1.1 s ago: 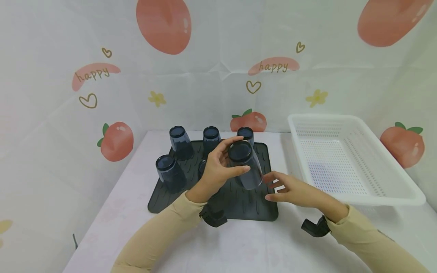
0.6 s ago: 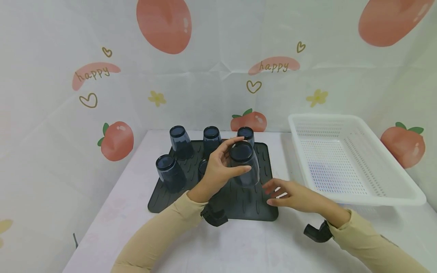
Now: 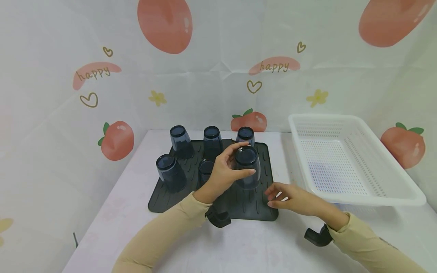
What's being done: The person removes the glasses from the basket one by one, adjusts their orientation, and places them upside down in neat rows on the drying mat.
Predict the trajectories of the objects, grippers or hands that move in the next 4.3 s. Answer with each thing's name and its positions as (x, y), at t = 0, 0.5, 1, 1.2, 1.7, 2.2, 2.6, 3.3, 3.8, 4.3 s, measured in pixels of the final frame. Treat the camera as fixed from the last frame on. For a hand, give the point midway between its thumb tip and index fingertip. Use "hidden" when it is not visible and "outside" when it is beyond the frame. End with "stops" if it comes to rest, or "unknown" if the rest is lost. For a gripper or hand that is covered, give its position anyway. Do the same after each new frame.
dark blue drinking glass: (247, 167) (249, 173) (250, 177) stops
left hand: (248, 157) (252, 163) (254, 169) (254, 169) (254, 171) (254, 172) (255, 172) (256, 172) (256, 171) (256, 169)

